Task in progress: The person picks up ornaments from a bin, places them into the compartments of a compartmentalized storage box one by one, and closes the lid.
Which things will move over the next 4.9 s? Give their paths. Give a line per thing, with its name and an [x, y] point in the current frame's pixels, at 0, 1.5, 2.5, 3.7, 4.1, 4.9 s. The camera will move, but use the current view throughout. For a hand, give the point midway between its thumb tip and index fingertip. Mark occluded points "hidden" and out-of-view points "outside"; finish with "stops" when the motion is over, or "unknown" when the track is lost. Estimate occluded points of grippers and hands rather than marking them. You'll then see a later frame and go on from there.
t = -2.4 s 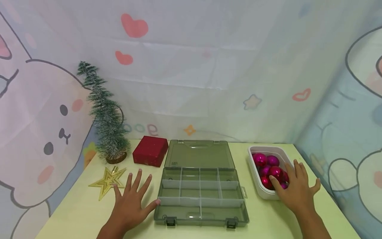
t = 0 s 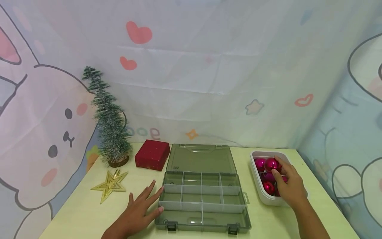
shiny pink-red ball ornament: [272, 164] [239, 165] [198, 165] [176, 171] [175, 173] [175, 177]
right hand: [268, 160] [236, 162] [196, 162] [175, 168] [176, 169] [175, 172]

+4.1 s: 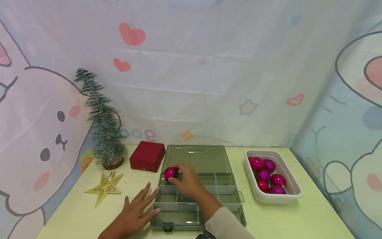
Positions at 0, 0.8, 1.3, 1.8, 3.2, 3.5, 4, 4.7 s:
right hand: [171, 170] [171, 173] [171, 173] [172, 170] [223, 158] [234, 157] [247, 154] [250, 158]

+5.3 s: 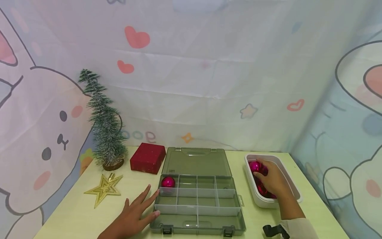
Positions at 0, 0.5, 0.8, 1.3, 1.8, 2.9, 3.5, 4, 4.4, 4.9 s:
shiny magenta ball ornament: [256, 167] [258, 166] [259, 163] [260, 159] [249, 157] [216, 165] [199, 169] [192, 174] [191, 175] [189, 179]
right hand: [250, 163] [252, 161] [254, 160] [256, 155] [246, 154] [215, 161] [198, 166] [192, 169] [191, 172] [189, 174]

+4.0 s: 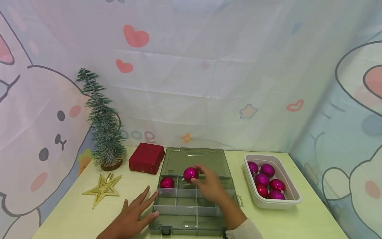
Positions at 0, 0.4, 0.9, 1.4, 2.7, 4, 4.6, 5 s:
shiny magenta ball ornament: [191, 174] [190, 176] [188, 180] [188, 183] stops
right hand: [191, 170] [190, 172] [188, 175] [187, 177] [195, 172] [232, 168] [255, 167] [258, 171]

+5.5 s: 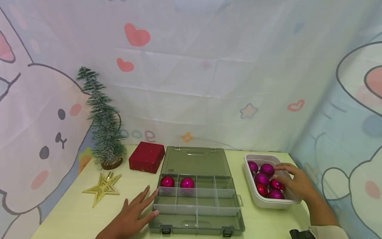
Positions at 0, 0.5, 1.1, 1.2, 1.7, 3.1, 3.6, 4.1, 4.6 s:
shiny magenta ball ornament: [277, 185] [277, 185] [277, 185] [277, 185] [276, 185] [273, 170] [265, 167] [260, 163] [252, 163]
right hand: [267, 169] [269, 172] [268, 174] [268, 175] [268, 178] [265, 165] [259, 163] [254, 158] [247, 158]

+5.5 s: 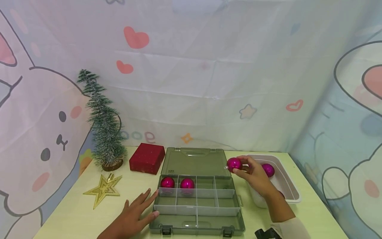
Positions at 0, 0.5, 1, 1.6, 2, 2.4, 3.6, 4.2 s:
shiny magenta ball ornament: [234, 165] [221, 170] [212, 175] [207, 179] [206, 182] [206, 183] stops
right hand: [230, 162] [218, 167] [209, 171] [205, 175] [204, 177] [204, 177] [214, 171] [232, 169]

